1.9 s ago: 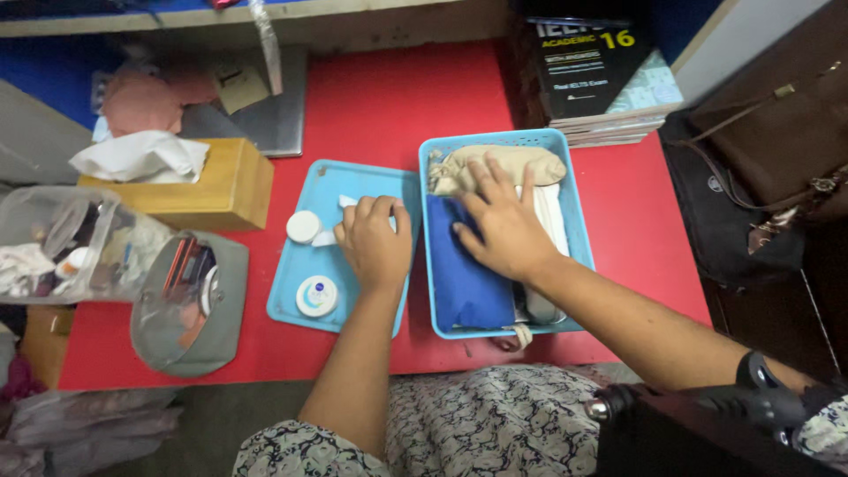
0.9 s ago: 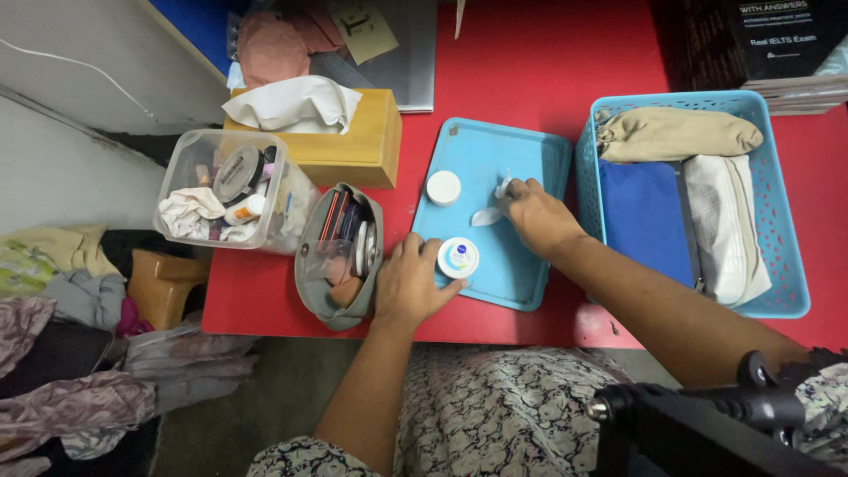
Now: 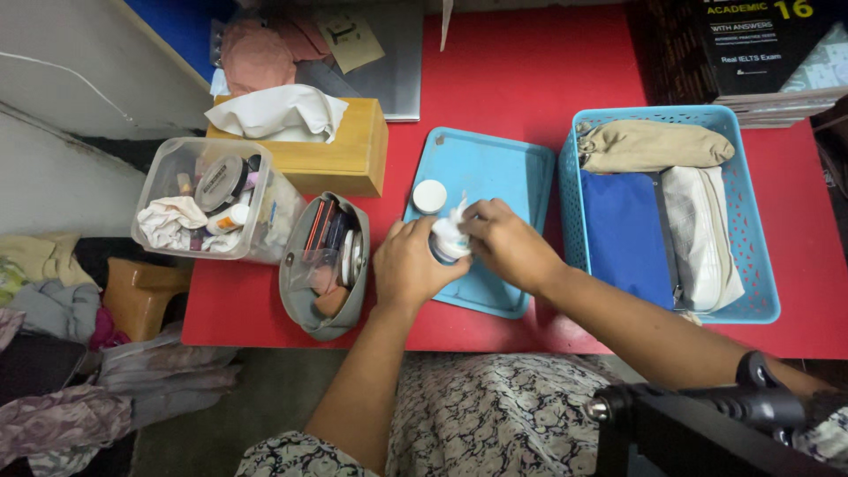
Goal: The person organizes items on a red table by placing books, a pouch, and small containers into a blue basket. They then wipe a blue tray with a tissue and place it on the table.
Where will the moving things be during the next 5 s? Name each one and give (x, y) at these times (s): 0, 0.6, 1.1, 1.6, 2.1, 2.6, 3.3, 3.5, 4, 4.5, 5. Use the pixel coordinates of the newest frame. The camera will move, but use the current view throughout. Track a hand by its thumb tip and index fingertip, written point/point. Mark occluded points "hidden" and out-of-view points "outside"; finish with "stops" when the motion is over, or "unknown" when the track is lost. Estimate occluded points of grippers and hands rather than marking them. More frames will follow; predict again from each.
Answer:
crumpled white tissue: (454, 225) (461, 217) (439, 223) (464, 214) (508, 220) (599, 238) (757, 300) (739, 300) (816, 178) (618, 150) (542, 178)
white cream jar with blue logo: (448, 242) (451, 233) (453, 239) (446, 226) (461, 217) (551, 193) (740, 243) (726, 245) (758, 244) stops
small jar with plain white lid: (429, 196) (429, 196) (429, 196) (429, 196) (429, 196) (429, 196) (429, 196) (429, 196) (431, 193) (420, 203) (529, 189)
left hand: (463, 260)/(438, 221) (466, 249)/(436, 215) (469, 250)/(440, 219) (463, 236)/(428, 218) (476, 236)/(445, 212) (566, 222)/(539, 181) (604, 200)/(586, 207) (591, 190)/(573, 202) (464, 205)/(413, 174) (435, 213)/(402, 194) (547, 211)/(530, 174)
right hand: (473, 246)/(459, 230) (479, 231)/(465, 220) (457, 227)/(447, 216) (477, 220)/(470, 207) (520, 197)/(503, 207) (558, 173)/(560, 186) (752, 234)/(751, 250) (738, 239)/(738, 253) (822, 190)/outside (631, 152)/(627, 130) (538, 189)/(543, 172)

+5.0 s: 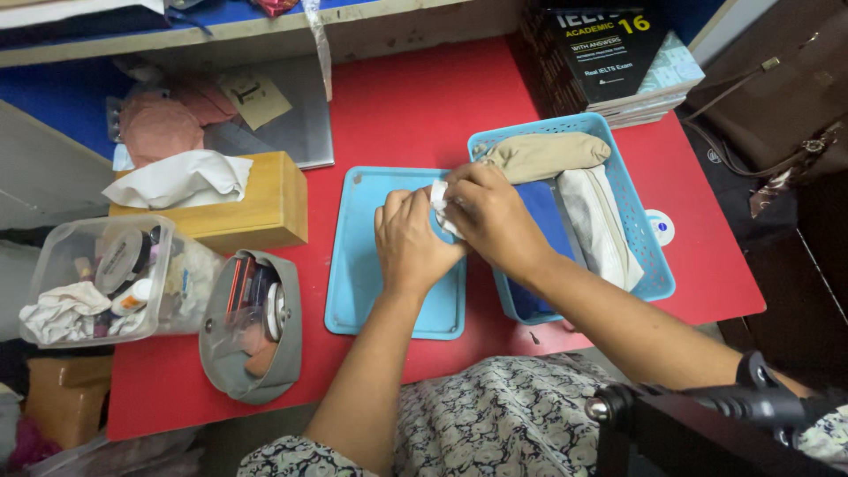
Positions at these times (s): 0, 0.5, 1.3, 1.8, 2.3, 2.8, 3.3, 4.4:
crumpled white tissue: (443, 204) (538, 204) (689, 216) (691, 289) (672, 281) (699, 251) (535, 201) (445, 266)
small jar with plain white lid: (441, 212) (505, 185) (660, 199) (707, 231) (677, 231) (659, 219) stops
left hand: (464, 230)/(441, 197) (517, 201)/(489, 170) (665, 224)/(648, 173) (697, 257)/(695, 215) (657, 248)/(662, 216) (696, 175)/(671, 180) (379, 225)/(360, 226) (341, 236)/(340, 254)
right hand: (446, 212)/(447, 196) (534, 184)/(539, 170) (703, 184)/(685, 188) (678, 267)/(682, 239) (662, 260)/(668, 230) (712, 220)/(736, 212) (533, 174)/(549, 177) (444, 256)/(432, 235)

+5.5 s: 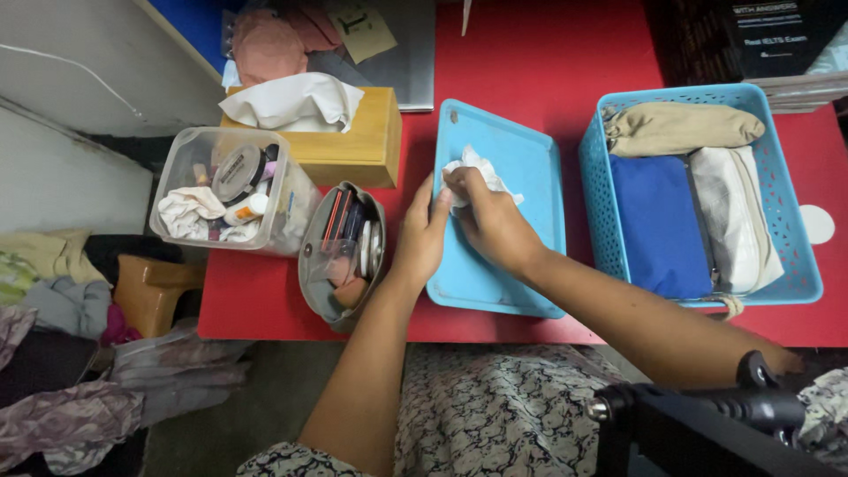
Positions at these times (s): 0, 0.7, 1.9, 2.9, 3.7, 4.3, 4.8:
light blue plastic tray: (498, 212) (496, 231) (486, 223) (476, 199) (477, 203) (482, 205) (479, 197)
crumpled white tissue: (474, 175) (491, 138) (470, 137) (475, 136) (513, 134) (502, 248) (476, 211)
left hand: (446, 193)/(441, 170) (451, 236)/(441, 189) (440, 227)/(431, 179) (441, 200)/(427, 147) (439, 209)/(428, 154) (439, 209)/(427, 156) (444, 191)/(430, 146)
right hand: (464, 209)/(453, 177) (487, 157)/(482, 150) (480, 149)/(474, 127) (481, 162)/(471, 140) (527, 164)/(512, 140) (515, 281)/(513, 257) (488, 222)/(482, 195)

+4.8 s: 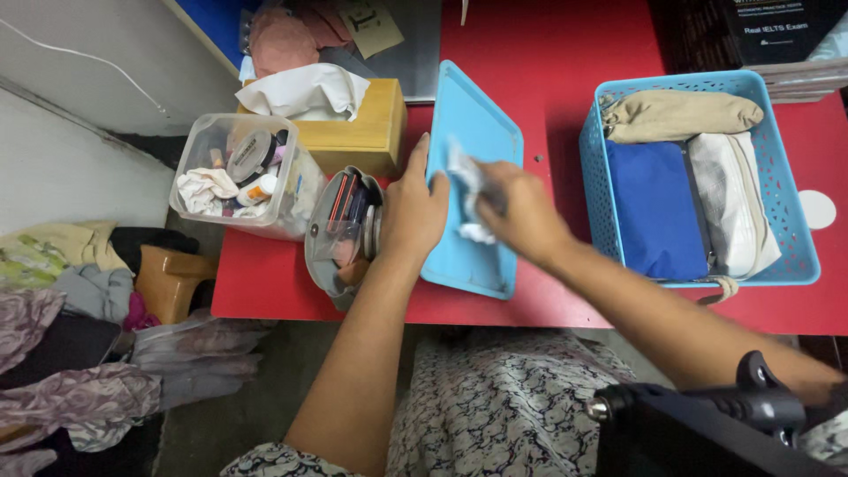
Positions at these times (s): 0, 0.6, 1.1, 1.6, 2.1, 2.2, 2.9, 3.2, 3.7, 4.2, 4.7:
light blue plastic tray: (472, 183) (468, 180) (464, 175) (450, 179) (452, 180) (450, 176) (455, 181) (460, 179) (460, 176) (494, 150) (477, 147)
crumpled white tissue: (469, 196) (448, 228) (458, 222) (470, 261) (482, 271) (480, 264) (473, 270) (487, 272) (495, 270) (493, 279) (507, 182)
left hand: (437, 176)/(424, 134) (422, 167)/(417, 141) (420, 159)/(418, 137) (402, 165)/(400, 143) (403, 165)/(401, 139) (403, 162)/(403, 136) (406, 166)/(403, 141) (414, 169)/(402, 160) (464, 254)/(450, 228) (471, 253)/(467, 250) (466, 246)/(460, 247)
right hand: (481, 207)/(474, 180) (454, 234)/(449, 210) (471, 221)/(457, 206) (484, 262)/(469, 261) (488, 279)/(481, 280) (488, 272)/(478, 269) (483, 279)/(481, 280) (495, 282)/(494, 283) (498, 278)/(494, 278) (487, 276)/(481, 262) (516, 187)/(515, 176)

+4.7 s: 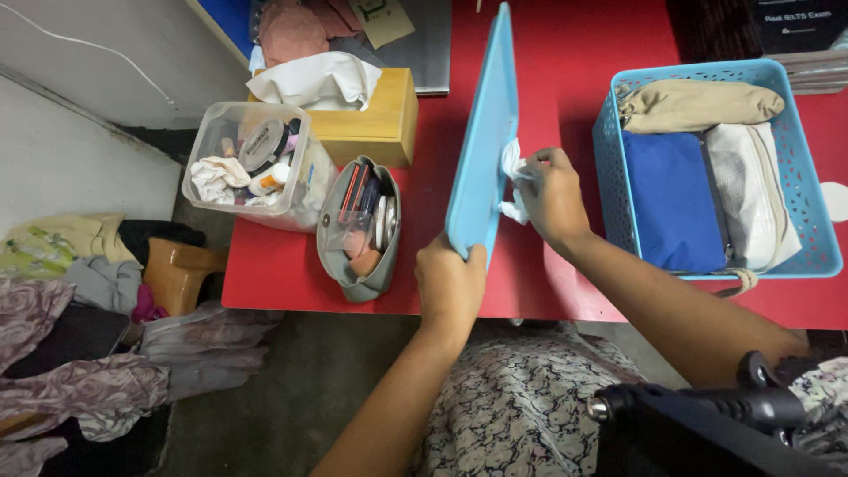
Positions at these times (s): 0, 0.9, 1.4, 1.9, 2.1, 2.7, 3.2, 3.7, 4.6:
light blue plastic tray: (485, 143) (493, 129) (476, 130) (476, 134) (469, 140) (467, 178) (470, 181) (470, 188) (463, 219)
crumpled white tissue: (514, 179) (508, 276) (500, 183) (494, 154) (475, 180) (443, 182) (446, 150) (441, 157) (475, 112)
left hand: (473, 244)/(467, 244) (481, 233)/(473, 226) (472, 220)/(450, 191) (485, 215)/(475, 200) (476, 219)/(470, 211) (468, 239)/(468, 241) (468, 242)/(472, 240) (465, 244)/(469, 243) (439, 266)/(441, 254)
right hand: (522, 183)/(522, 173) (489, 264)/(483, 247) (516, 182)/(499, 154) (503, 182)/(483, 139) (492, 212)/(467, 171) (470, 217)/(437, 187) (472, 193)/(434, 152) (460, 188)/(434, 160) (488, 151)/(463, 111)

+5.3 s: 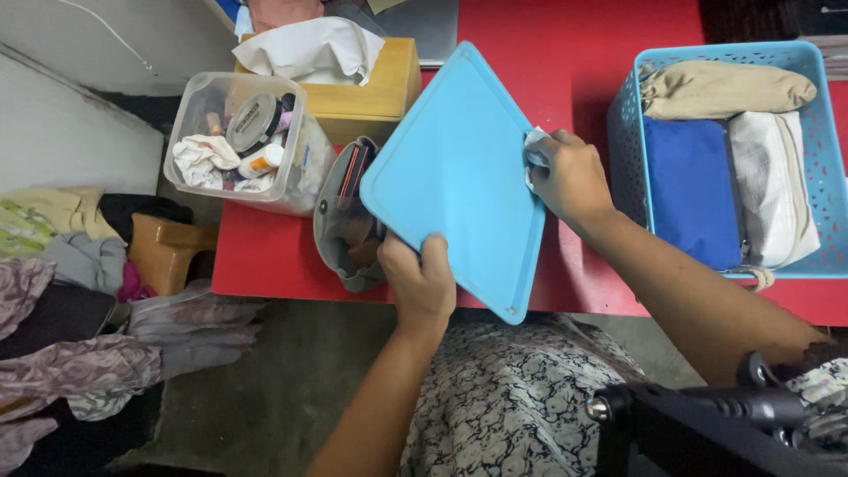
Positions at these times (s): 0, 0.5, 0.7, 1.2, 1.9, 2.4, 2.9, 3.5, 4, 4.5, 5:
light blue plastic tray: (458, 183) (466, 165) (467, 153) (462, 138) (468, 124) (466, 113) (467, 113) (458, 115) (453, 112) (446, 111) (442, 112)
crumpled white tissue: (535, 151) (533, 182) (528, 190) (504, 236) (526, 190) (497, 219) (492, 261) (494, 243) (490, 253) (491, 244) (495, 246)
left hand: (433, 236)/(435, 240) (441, 217)/(441, 212) (440, 207)/(439, 197) (430, 194)/(419, 161) (439, 181)/(420, 146) (438, 172)/(416, 136) (441, 174)/(422, 139) (429, 175)/(410, 140) (421, 170)/(404, 135) (417, 172)/(401, 136) (411, 172)/(394, 137)
right hand: (536, 169)/(531, 149) (533, 190)/(539, 173) (526, 199)/(534, 183) (508, 242)/(503, 230) (533, 189)/(529, 178) (503, 228)/(496, 214) (490, 257)/(479, 238) (495, 261)/(482, 237) (485, 270)/(480, 247) (488, 262)/(483, 241) (491, 249)/(483, 234)

